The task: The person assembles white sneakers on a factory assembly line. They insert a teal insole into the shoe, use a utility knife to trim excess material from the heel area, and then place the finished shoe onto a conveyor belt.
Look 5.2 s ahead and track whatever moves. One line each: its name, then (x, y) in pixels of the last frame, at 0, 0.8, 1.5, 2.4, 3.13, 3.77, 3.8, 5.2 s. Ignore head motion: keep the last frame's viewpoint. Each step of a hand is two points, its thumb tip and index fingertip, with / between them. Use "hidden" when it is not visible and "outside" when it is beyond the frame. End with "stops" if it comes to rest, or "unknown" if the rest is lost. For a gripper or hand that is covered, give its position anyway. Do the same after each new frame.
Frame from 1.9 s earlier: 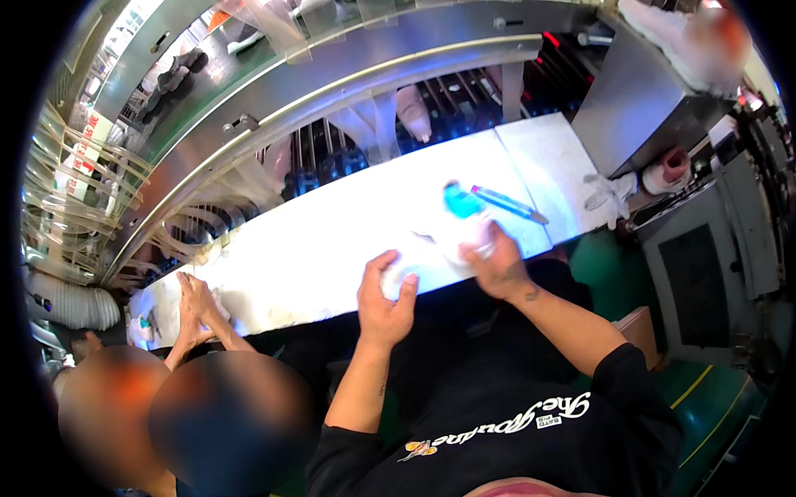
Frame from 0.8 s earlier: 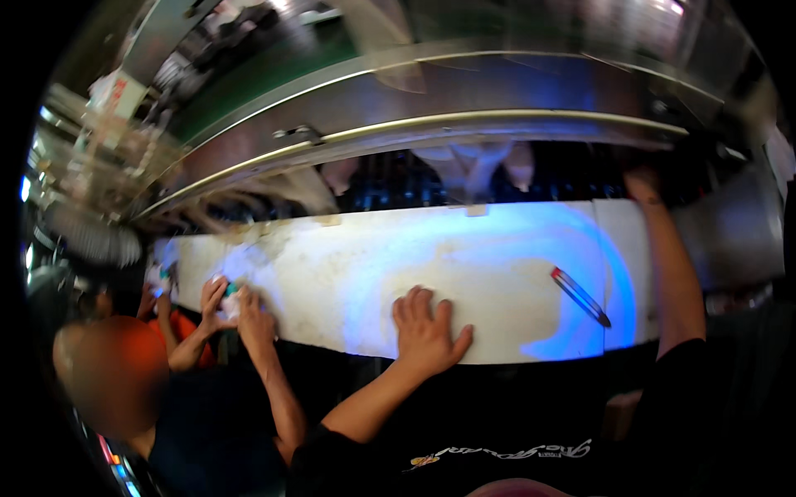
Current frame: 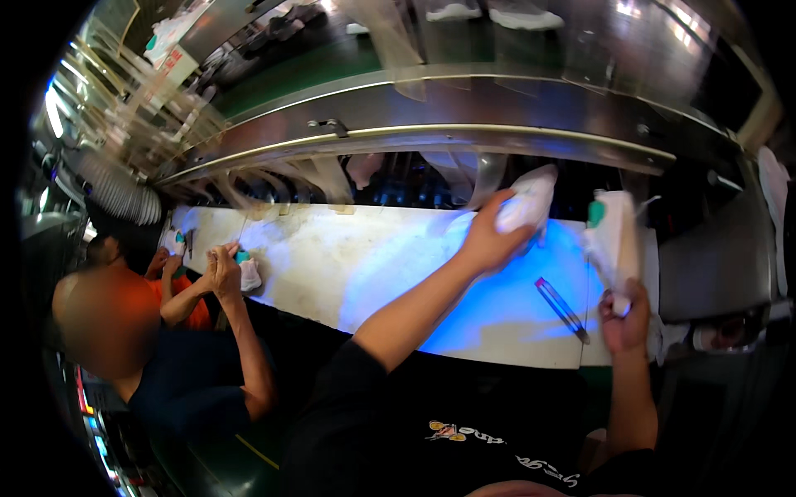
white sneaker upper on teal last: (529, 201) (305, 280) stops
white sneaker upper on teal last: (614, 246) (424, 294) (395, 287) (433, 334) (431, 341) stops
white sneaker sole: (525, 19) (539, 34) (554, 51) (495, 321) (472, 333) (468, 330) stops
left hand: (531, 232)/(512, 191) (441, 340)/(422, 290) (406, 328)/(375, 288) (466, 301)/(468, 290) (467, 322)/(467, 315) (462, 319)/(466, 313) (463, 319)/(466, 314) (455, 315)/(466, 302)
right hand: (634, 281)/(622, 270) (443, 329)/(442, 344) (549, 67)/(558, 47) (508, 338)/(516, 316) (485, 327)/(485, 320) (483, 323)/(485, 315) stops

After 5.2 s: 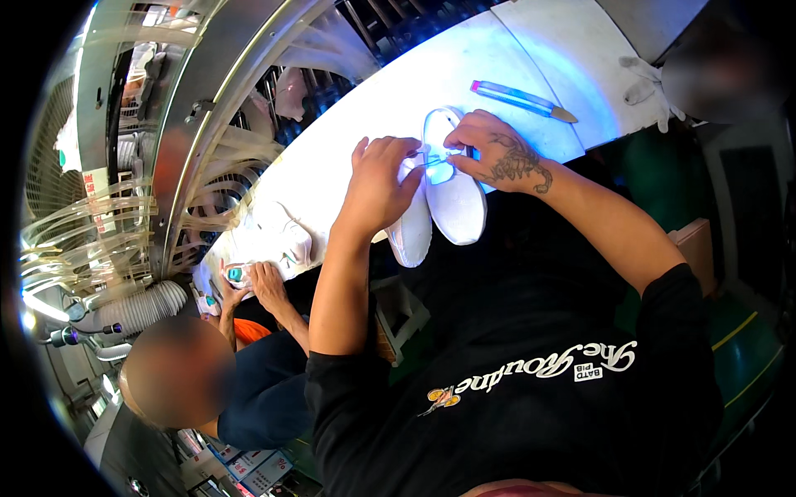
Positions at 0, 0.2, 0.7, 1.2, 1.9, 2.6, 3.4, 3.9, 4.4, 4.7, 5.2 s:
white sneaker upper on teal last: (409, 214) (411, 215) (411, 216) (411, 215) (413, 217) (396, 195) (459, 214) (455, 217) (458, 223) (463, 218) (475, 205)
white sneaker sole: (451, 178) (452, 178) (452, 185) (452, 184) (454, 186) (445, 194) (487, 277) (480, 279) (472, 284) (475, 274) (499, 262)
left hand: (416, 169)/(418, 150) (419, 166)/(422, 157) (425, 167)/(427, 160) (422, 171)/(427, 165) (424, 169)/(430, 164) (409, 246)/(384, 233) (486, 285)/(464, 278) (476, 277)/(442, 276) (495, 285)/(450, 262) (496, 278)/(447, 266) (510, 284)/(464, 263)
right hand: (454, 160)/(451, 147) (451, 161)/(449, 150) (446, 163)/(442, 156) (446, 167)/(444, 160) (447, 165)/(446, 161) (470, 255)/(461, 236) (489, 285)/(498, 266) (478, 279)/(493, 266) (503, 265)/(479, 227) (495, 272)/(486, 228) (514, 265)/(516, 217)

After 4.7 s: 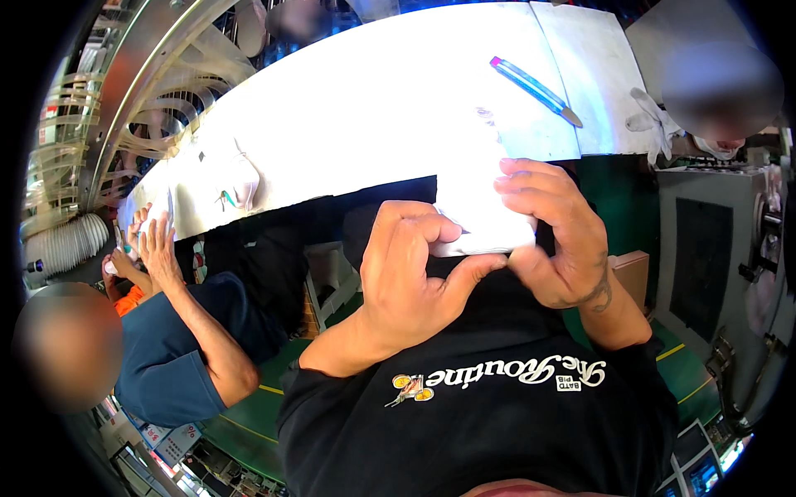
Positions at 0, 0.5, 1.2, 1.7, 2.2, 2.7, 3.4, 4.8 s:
white sneaker upper on teal last: (479, 180) (488, 171) (496, 173) (499, 162) (506, 160) (511, 172) (539, 174) (471, 183)
white sneaker sole: (480, 246) (502, 238) (515, 230) (529, 213) (533, 210) (535, 221) (564, 217) (482, 236)
left hand: (492, 256)/(450, 231) (501, 265)/(460, 233) (505, 235)/(468, 210) (511, 224)/(470, 211) (507, 225)/(478, 210) (509, 211)/(503, 144) (538, 211)/(550, 144) (450, 245)/(465, 200)
right hand: (504, 247)/(510, 196) (522, 244)/(539, 192) (533, 250)/(543, 192) (519, 228)/(539, 172) (528, 220)/(541, 172) (530, 233)/(537, 189) (560, 220)/(569, 152) (458, 279)/(485, 264)

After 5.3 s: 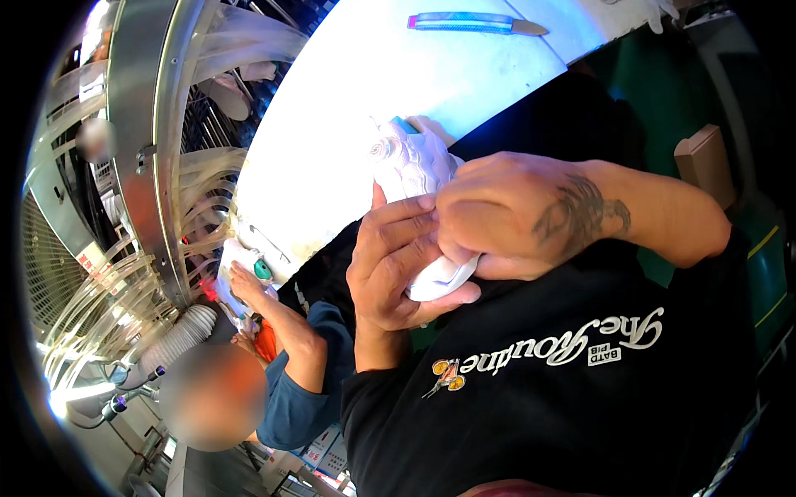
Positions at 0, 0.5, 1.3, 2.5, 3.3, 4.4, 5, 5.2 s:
white sneaker upper on teal last: (415, 186) (392, 181) (378, 178) (332, 174) (370, 155) (385, 197) (320, 168) (392, 215)
white sneaker sole: (448, 271) (415, 235) (401, 229) (344, 193) (414, 199) (426, 239) (359, 225) (415, 260)
left hand: (485, 290)/(441, 237) (380, 254)/(365, 216) (423, 241)/(364, 220) (343, 182)/(296, 176) (412, 230)/(379, 211) (408, 248)/(397, 191) (404, 231)/(333, 210) (457, 278)/(399, 234)
right hand: (475, 254)/(476, 245) (416, 254)/(401, 221) (416, 232)/(412, 185) (355, 187)/(358, 151) (307, 118)/(322, 107) (299, 173)/(316, 158) (369, 202)/(299, 121) (451, 282)/(382, 234)

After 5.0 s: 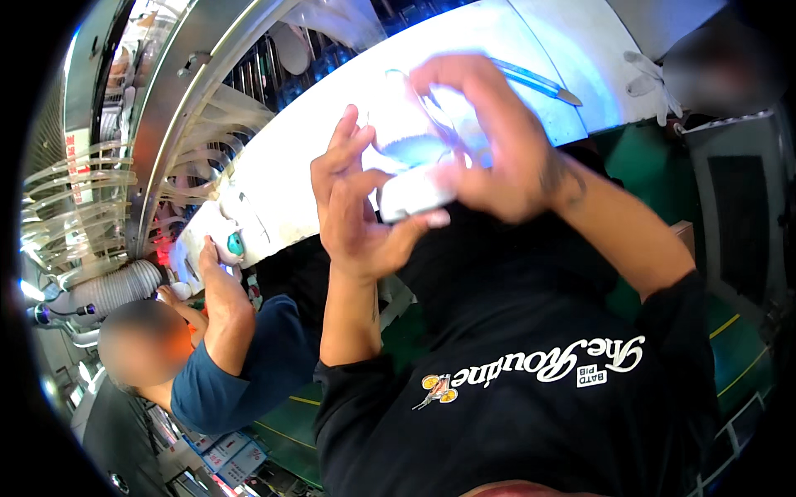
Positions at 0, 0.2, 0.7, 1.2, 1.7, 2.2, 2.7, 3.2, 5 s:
white sneaker upper on teal last: (408, 130) (440, 201) (433, 200) (429, 190) (428, 188) (413, 205) (384, 198) (384, 208) (392, 211)
white sneaker sole: (420, 193) (448, 247) (443, 239) (434, 220) (431, 210) (434, 234) (419, 219) (417, 238) (420, 242)
left hand: (450, 215)/(394, 175) (476, 275)/(435, 222) (471, 266)/(431, 217) (460, 233)/(421, 207) (448, 215)/(400, 184) (438, 256)/(397, 168) (412, 239)/(347, 167) (407, 255)/(378, 191) (402, 261)/(386, 205)
right hand: (440, 174)/(421, 82) (475, 275)/(443, 205) (446, 267)/(447, 209) (439, 233)/(445, 192) (441, 230)/(454, 169) (439, 252)/(418, 168) (424, 217)/(411, 176) (426, 224)/(415, 199) (442, 214)/(442, 205)

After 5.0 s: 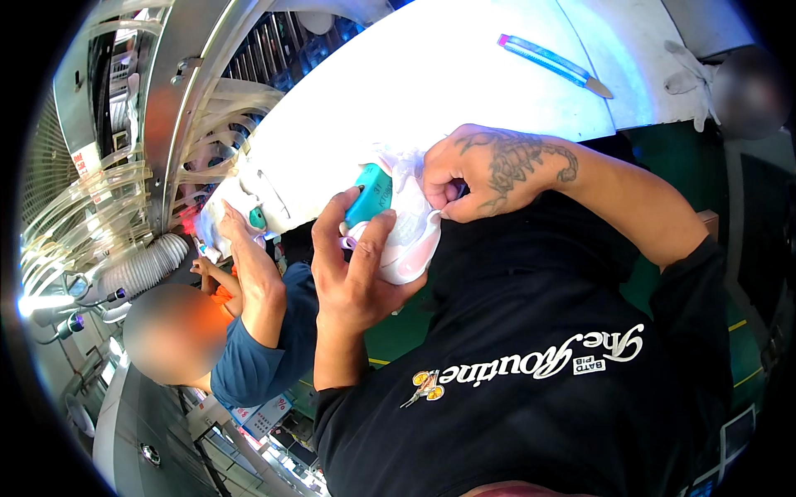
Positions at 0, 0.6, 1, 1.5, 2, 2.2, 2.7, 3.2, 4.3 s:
white sneaker upper on teal last: (398, 211) (387, 202) (429, 188) (423, 219) (444, 200) (449, 199) (457, 204) (439, 198) (429, 159)
white sneaker sole: (425, 242) (421, 213) (462, 201) (454, 237) (468, 242) (475, 240) (484, 247) (465, 241) (459, 169)
blue utility knife with pink end: (556, 65) (556, 65) (537, 66) (434, 118) (511, 146) (519, 146) (539, 158) (505, 139) (469, 96)
left hand: (410, 255)/(389, 212) (395, 250)/(349, 211) (432, 241)/(395, 191) (441, 241)/(409, 183) (461, 242)/(438, 177) (469, 239)/(448, 178) (477, 233)/(466, 197) (460, 242)/(439, 195) (457, 179)/(402, 140)
right hand: (449, 214)/(450, 204) (531, 71)/(533, 36) (530, 73)/(543, 63) (411, 85)/(394, 128) (564, 71)/(511, 138) (580, 81)/(521, 142) (577, 87)/(548, 155) (541, 46)/(504, 108) (491, 30)/(459, 78)

